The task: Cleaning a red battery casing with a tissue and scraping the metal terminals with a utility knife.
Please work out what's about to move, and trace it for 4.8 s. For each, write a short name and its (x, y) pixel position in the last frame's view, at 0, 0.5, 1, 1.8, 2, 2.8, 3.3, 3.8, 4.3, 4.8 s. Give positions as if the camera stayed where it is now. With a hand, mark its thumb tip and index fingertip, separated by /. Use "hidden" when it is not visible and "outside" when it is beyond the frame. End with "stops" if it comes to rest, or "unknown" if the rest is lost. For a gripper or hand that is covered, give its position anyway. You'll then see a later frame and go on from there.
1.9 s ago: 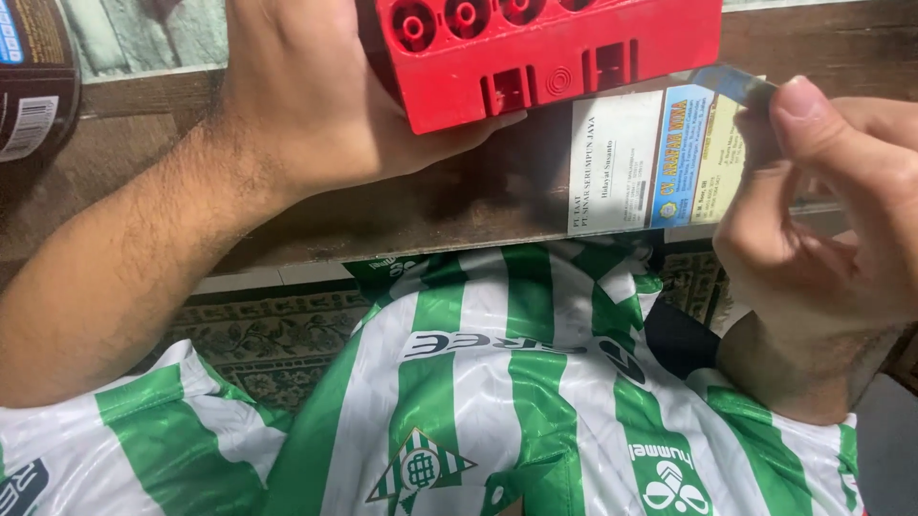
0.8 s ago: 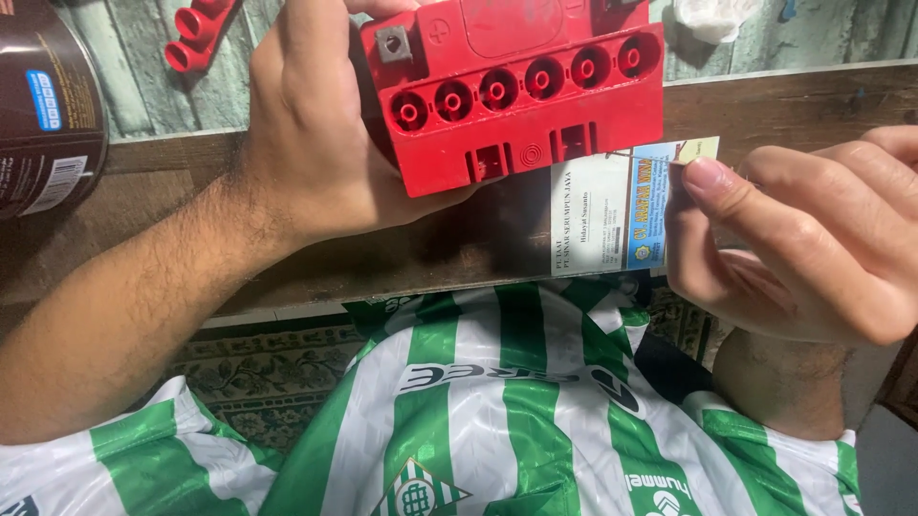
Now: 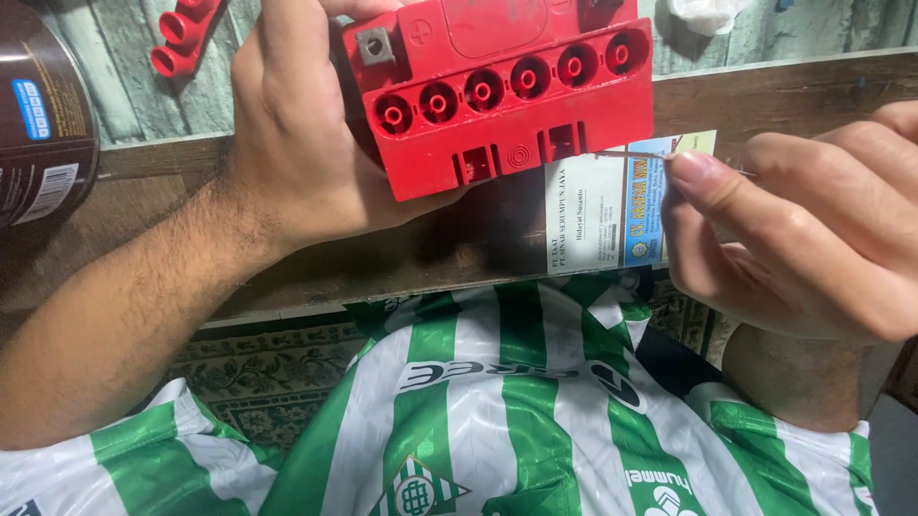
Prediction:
red-topped battery: (505, 86) (503, 82) (503, 125) (512, 134) stops
bare metal cutter blade: (643, 155) (666, 156) (632, 197) (646, 178) (816, 208) (643, 175) (639, 172) (644, 155) (661, 166) (675, 167)
left hand: (494, 141)/(377, 15) (497, 142)/(370, 25) (517, 221)/(381, 100) (510, 239)/(394, 147) (500, 255)/(390, 146) (511, 259)/(393, 150) (510, 250)/(393, 147) (514, 266)/(395, 150) (515, 256)/(394, 153) (511, 253)/(397, 151)
right hand: (697, 184)/(680, 149) (700, 177)/(703, 160) (698, 223)/(668, 220) (663, 218)/(646, 191) (770, 262)/(798, 245) (702, 210)/(658, 190) (696, 212)/(655, 186) (695, 205)/(683, 157) (724, 198)/(720, 160) (727, 188)/(725, 189)

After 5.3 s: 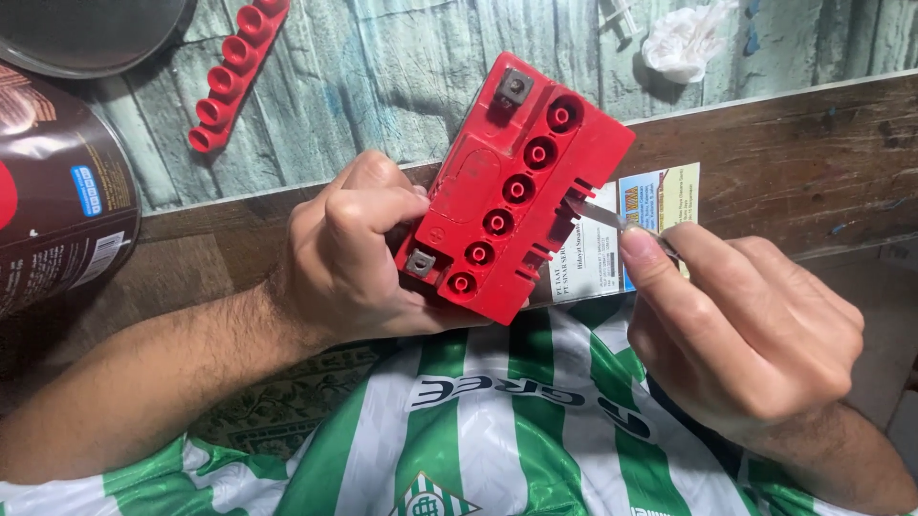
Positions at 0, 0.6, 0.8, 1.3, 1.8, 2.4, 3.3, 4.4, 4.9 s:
bare metal cutter blade: (612, 219) (628, 244) (616, 237) (633, 243) (603, 234) (597, 279) (602, 270) (583, 261) (645, 314)
left hand: (519, 294)/(408, 211) (515, 295)/(405, 211) (520, 298)/(406, 209) (517, 289)/(407, 211) (518, 286)/(406, 216) (514, 275)/(409, 210) (518, 295)/(411, 212) (508, 289)/(411, 215) (508, 291)/(408, 217)
right hand: (673, 262)/(635, 236) (671, 258)/(671, 246) (692, 248)/(649, 248) (669, 276)/(659, 261) (647, 251)/(623, 245) (657, 289)/(642, 286) (656, 294)/(637, 285) (617, 288)/(601, 281) (660, 320)/(678, 280)

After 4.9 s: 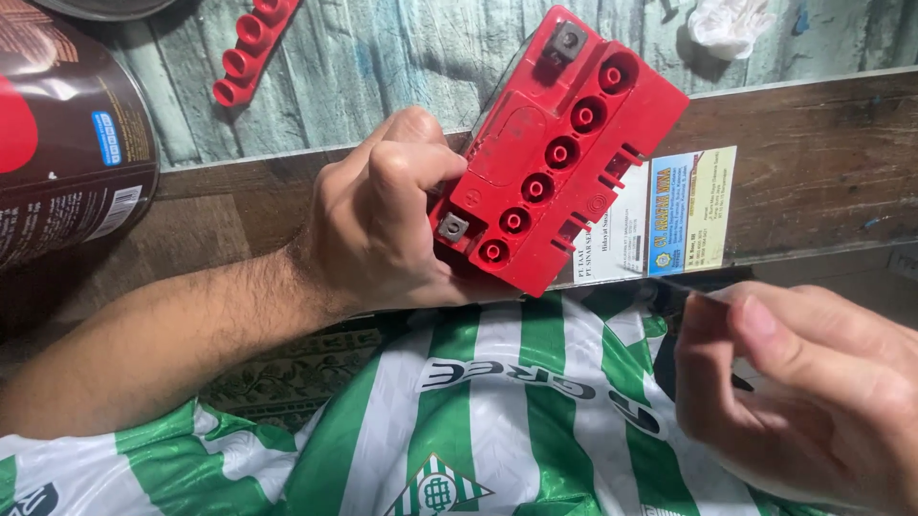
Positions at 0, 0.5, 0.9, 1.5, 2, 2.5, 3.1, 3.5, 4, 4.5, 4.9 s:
red-topped battery: (555, 152) (558, 147) (558, 150) (560, 150) (555, 150) (559, 151) (558, 158) (556, 158) (560, 149) (568, 145) (569, 136)
bare metal cutter blade: (686, 291) (618, 249) (681, 257) (605, 272) (614, 272) (594, 258) (603, 256) (599, 316) (568, 283) (630, 224) (596, 232)
left hand: (541, 261)/(444, 177) (544, 268)/(450, 178) (541, 267)/(449, 181) (535, 259)/(449, 176) (538, 282)/(448, 180) (547, 269)/(449, 180) (555, 296)/(456, 186) (554, 276)/(452, 190) (556, 253)/(453, 185) (552, 260)/(458, 154) (550, 242)/(459, 152)
right hand: (697, 300)/(729, 253) (664, 294)/(629, 271) (702, 301)/(697, 287) (623, 329)/(610, 291) (663, 292)/(643, 289) (650, 293)/(624, 281) (663, 290)/(624, 274) (641, 322)/(622, 308) (648, 307)/(625, 288) (666, 231)/(648, 226) (659, 254)/(623, 246)

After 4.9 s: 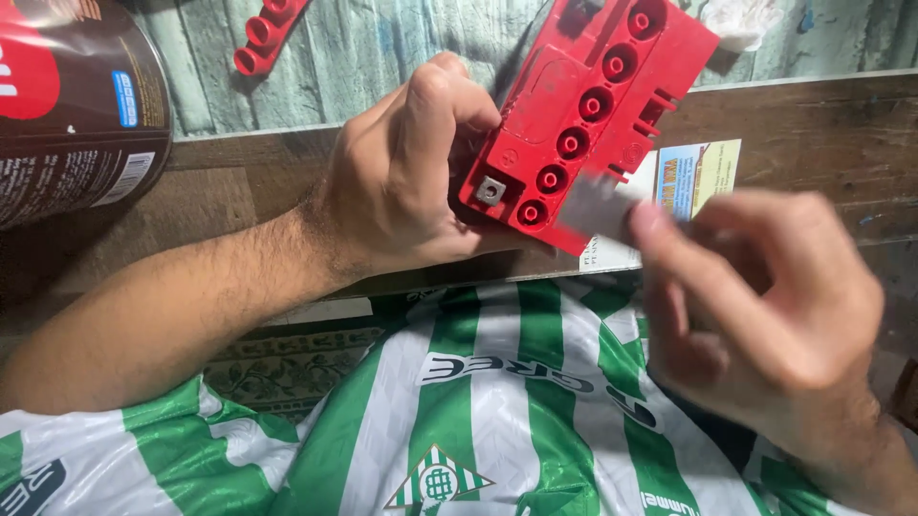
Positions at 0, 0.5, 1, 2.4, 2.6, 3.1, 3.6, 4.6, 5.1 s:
red-topped battery: (587, 110) (585, 105) (572, 101) (559, 107) (558, 107) (552, 116) (557, 131) (566, 94) (553, 96)
bare metal cutter blade: (605, 211) (599, 206) (660, 114) (612, 137) (608, 131) (747, 96) (768, 177) (748, 64) (748, 115)
left hand: (562, 217)/(480, 123) (564, 222)/(474, 107) (554, 223)/(476, 97) (557, 253)/(527, 32) (556, 241)/(527, 33) (543, 222)/(502, 67) (552, 265)/outside (503, 63)/outside (511, 184)/outside
right hand: (665, 234)/(633, 223) (707, 208)/(661, 167) (780, 128)/(701, 78) (700, 93)/(633, 87) (703, 119)/(638, 78) (819, 94)/(775, 65) (774, 196)/(793, 136) (777, 88)/(782, 30) (765, 119)/(766, 77)

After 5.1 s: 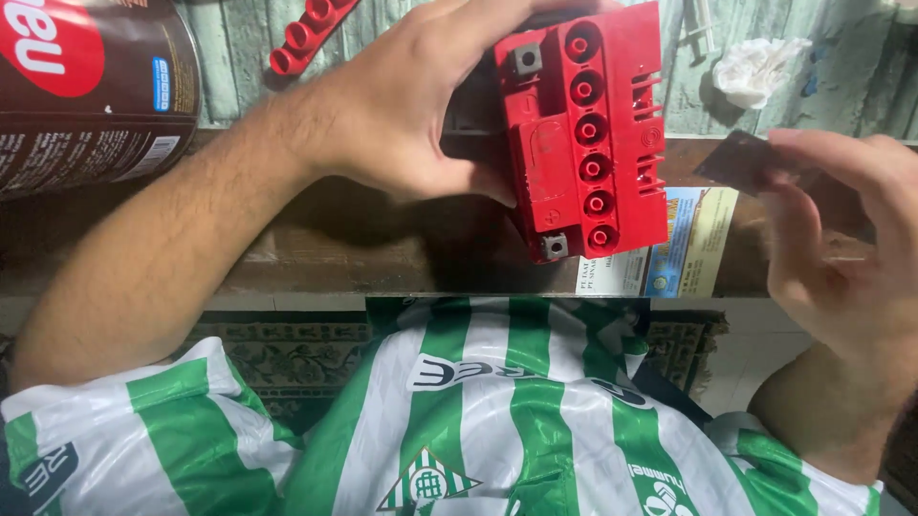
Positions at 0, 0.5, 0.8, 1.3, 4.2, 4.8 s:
red-topped battery: (585, 132) (588, 140) (622, 179) (604, 101) (590, 68) (591, 60)
bare metal cutter blade: (760, 168) (782, 203) (715, 234) hidden hidden outside
left hand: (533, 207)/(587, 1) (563, 219)/(567, 81) (587, 228)/(551, 104) (587, 164)/(500, 55) (597, 168)/(515, 39) (616, 214)/(497, 32)
right hand: (776, 174)/(781, 135) (774, 229)/(794, 164) (746, 254)/(762, 190) unknown

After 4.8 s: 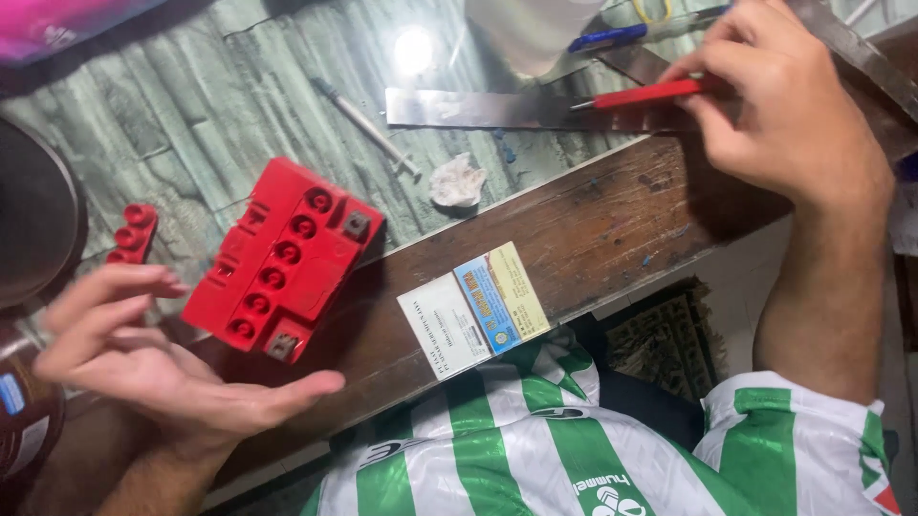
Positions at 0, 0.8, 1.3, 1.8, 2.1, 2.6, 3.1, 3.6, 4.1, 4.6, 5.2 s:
red-topped battery: (284, 261) (284, 261) (284, 261) (284, 261) (284, 261) (284, 261) (275, 248) (293, 241) (297, 245) (334, 236) (337, 240)
red utility knife: (653, 93) (348, 381) (336, 376) (342, 368) (325, 388) (316, 398) (381, 357) (457, 328) (460, 311) (441, 309) (459, 303)
left hand: (333, 355)/(123, 322) (313, 510)/(337, 461) (315, 476)/(317, 440) (310, 478)/(294, 430) (291, 439)/(275, 434) (287, 477)/(288, 438) (261, 345)/(123, 342) (287, 343)/(156, 340) (276, 343)/(170, 324) (328, 349)/(207, 321) (324, 352)/(209, 320)
right hand: (688, 97)/(680, 78) (360, 440)/(327, 387) (344, 433)/(323, 374) (385, 392)/(356, 337) (368, 404)/(334, 357) (353, 412)/(335, 351) (391, 383)/(379, 328) (461, 350)/(452, 300) (463, 331)/(454, 290) (448, 328)/(436, 293) (470, 318)/(447, 281)

